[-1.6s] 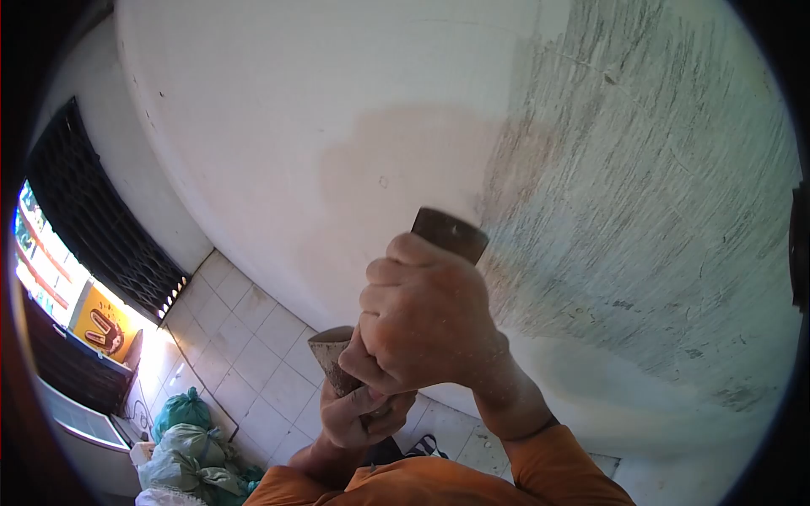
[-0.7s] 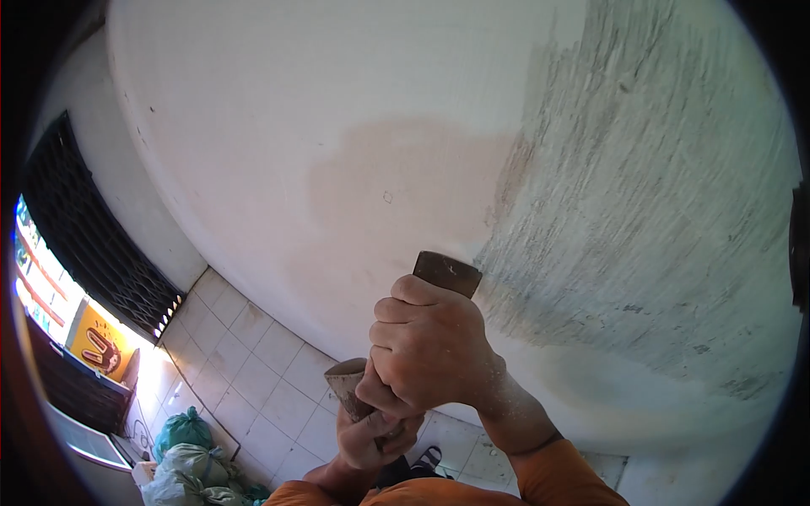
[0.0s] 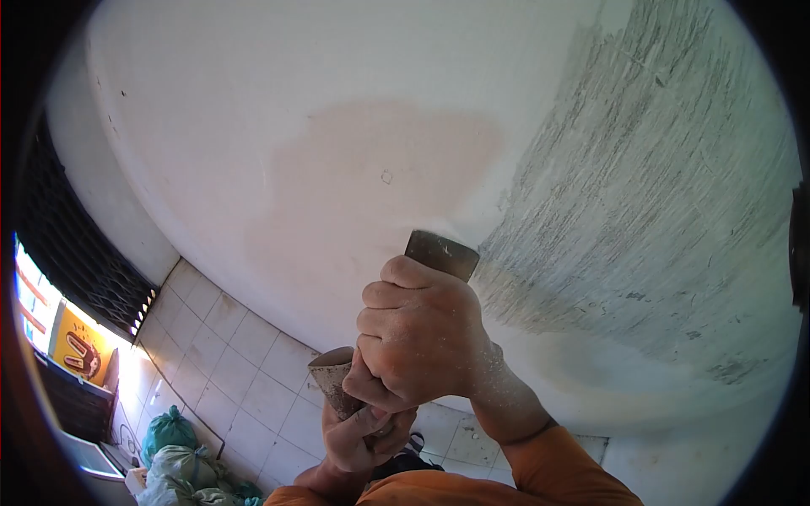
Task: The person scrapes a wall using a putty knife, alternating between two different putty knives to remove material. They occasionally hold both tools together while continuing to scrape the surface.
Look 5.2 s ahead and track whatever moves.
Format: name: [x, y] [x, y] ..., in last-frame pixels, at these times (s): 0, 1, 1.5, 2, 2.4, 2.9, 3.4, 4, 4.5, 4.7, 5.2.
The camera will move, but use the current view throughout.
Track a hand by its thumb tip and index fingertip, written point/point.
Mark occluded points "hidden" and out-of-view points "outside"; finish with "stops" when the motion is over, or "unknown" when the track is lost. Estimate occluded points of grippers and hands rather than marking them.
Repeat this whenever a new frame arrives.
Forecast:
dark-bladed putty knife: [440, 258] [441, 235] [447, 213] [460, 209] [444, 215] [454, 188] [464, 200] [444, 291] [449, 281] [441, 275] [434, 279]
plaster-stained putty knife: [339, 382] [332, 378] [319, 360] [321, 365] [322, 377] [316, 367] [329, 376] [355, 388] [357, 386] [350, 385] [346, 383]
left hand: [376, 402]/[385, 367] [377, 402]/[381, 358] [363, 401]/[373, 359] [373, 401]/[384, 352] [366, 405]/[384, 374] [372, 396]/[388, 360] [388, 403]/[396, 363] [384, 406]/[395, 381] [394, 407]/[400, 369] [386, 405]/[393, 370] [382, 401]/[388, 371]
right hand: [364, 352]/[405, 352] [345, 355]/[394, 349] [353, 344]/[403, 338] [351, 339]/[400, 337] [350, 346]/[398, 344] [351, 337]/[402, 336] [365, 340]/[411, 341] [374, 371]/[412, 370] [382, 372]/[416, 372] [373, 368]/[409, 367] [371, 361]/[403, 362]

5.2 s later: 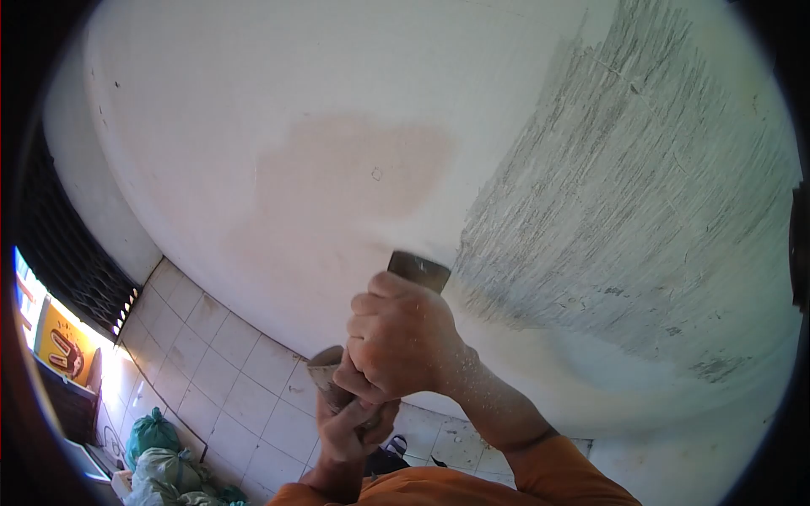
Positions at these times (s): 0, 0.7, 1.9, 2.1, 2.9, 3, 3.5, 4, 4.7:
dark-bladed putty knife: [418, 275] [421, 236] [408, 282] [410, 291] [417, 276] [415, 293] [414, 280] [424, 266] [422, 285]
plaster-stained putty knife: [330, 377] [318, 361] [324, 378] [331, 382] [334, 381] [339, 384] [333, 379] [327, 374] [340, 377]
right hand: [355, 354]/[387, 355] [341, 334]/[382, 337] [341, 363]/[373, 358] [355, 359]/[383, 360] [348, 355]/[378, 357] [357, 362]/[384, 365] [351, 361]/[381, 357] [349, 356]/[382, 360] [364, 354]/[392, 355]

